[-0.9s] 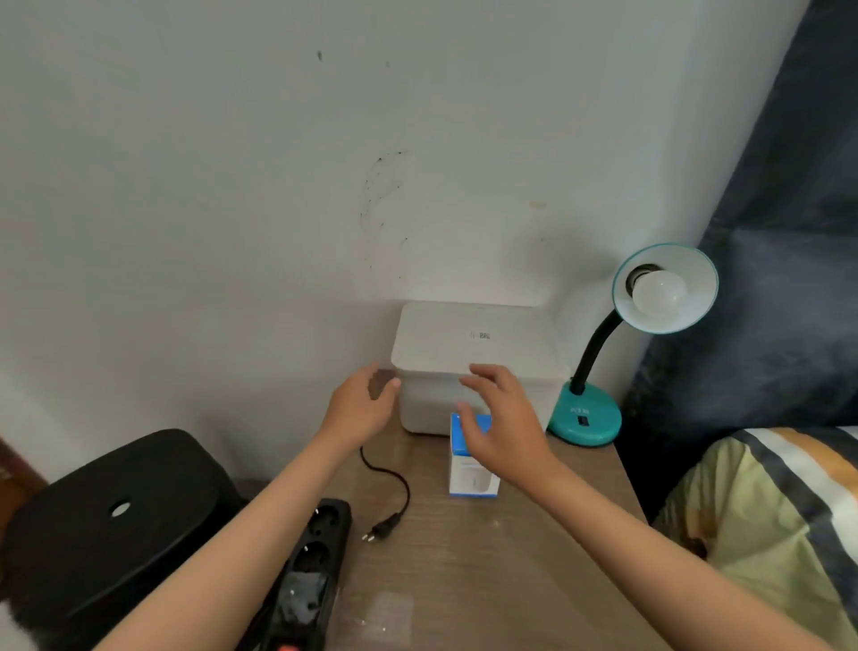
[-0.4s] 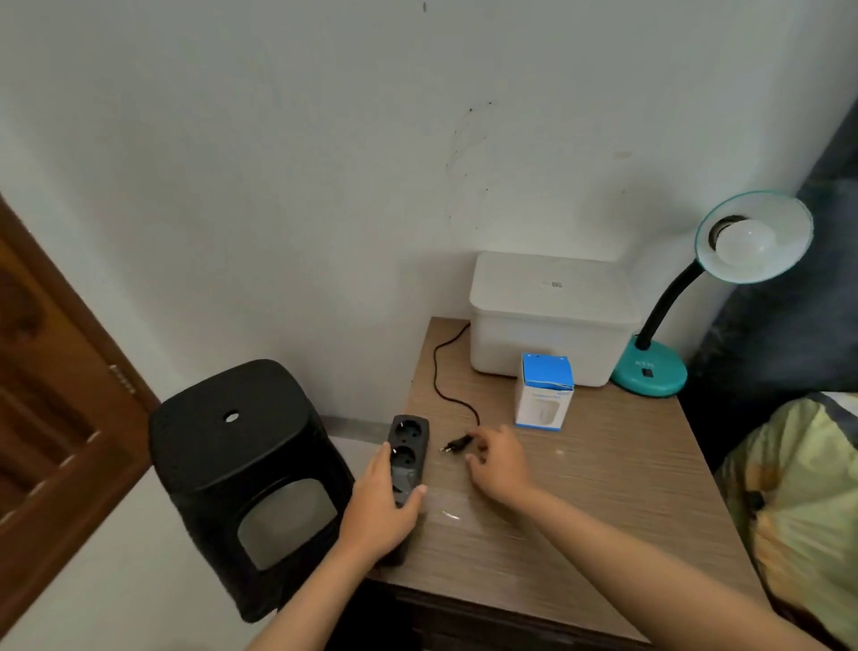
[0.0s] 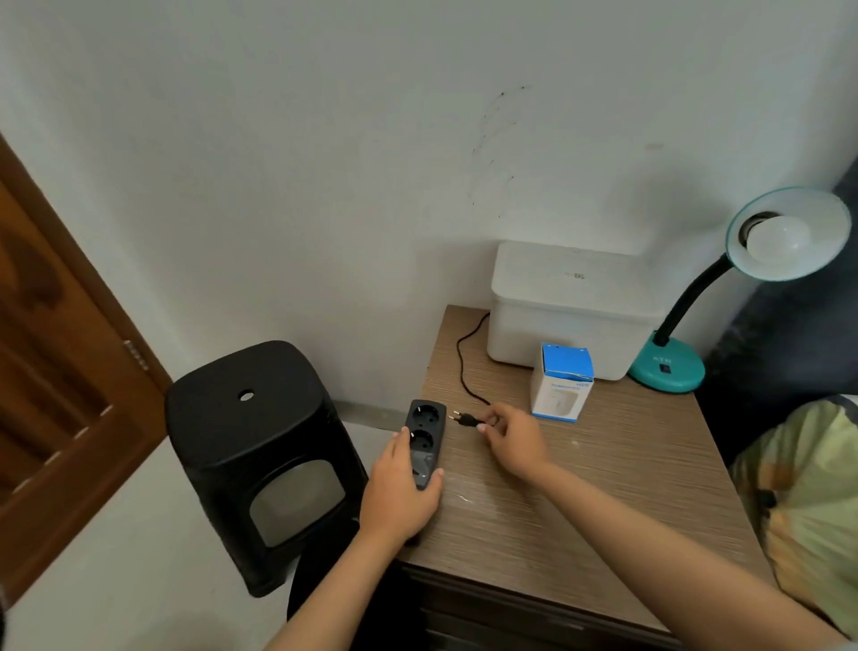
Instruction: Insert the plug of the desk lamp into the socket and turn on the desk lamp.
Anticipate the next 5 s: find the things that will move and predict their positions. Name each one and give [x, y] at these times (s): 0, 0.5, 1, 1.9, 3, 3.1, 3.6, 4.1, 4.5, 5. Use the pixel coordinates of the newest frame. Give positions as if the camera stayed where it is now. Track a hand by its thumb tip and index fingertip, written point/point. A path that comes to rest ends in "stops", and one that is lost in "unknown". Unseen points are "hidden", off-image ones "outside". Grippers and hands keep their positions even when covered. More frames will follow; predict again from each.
black lamp plug with cord: [468, 420] [442, 406] [427, 409] stops
left hand: [443, 462]/[405, 420] [442, 460]/[404, 422] [442, 462]/[404, 423] [441, 462]/[403, 422] [494, 469]/[469, 418] [534, 485]/[516, 435] [652, 456]/[641, 415] [655, 440]/[636, 402] stops
right hand: [478, 427]/[478, 422] [444, 402]/[449, 393] [427, 407]/[444, 385] [420, 410]/[427, 406] [504, 434]/[501, 433] [553, 443]/[548, 447] [674, 393]/[687, 379] [662, 382]/[669, 365] stops

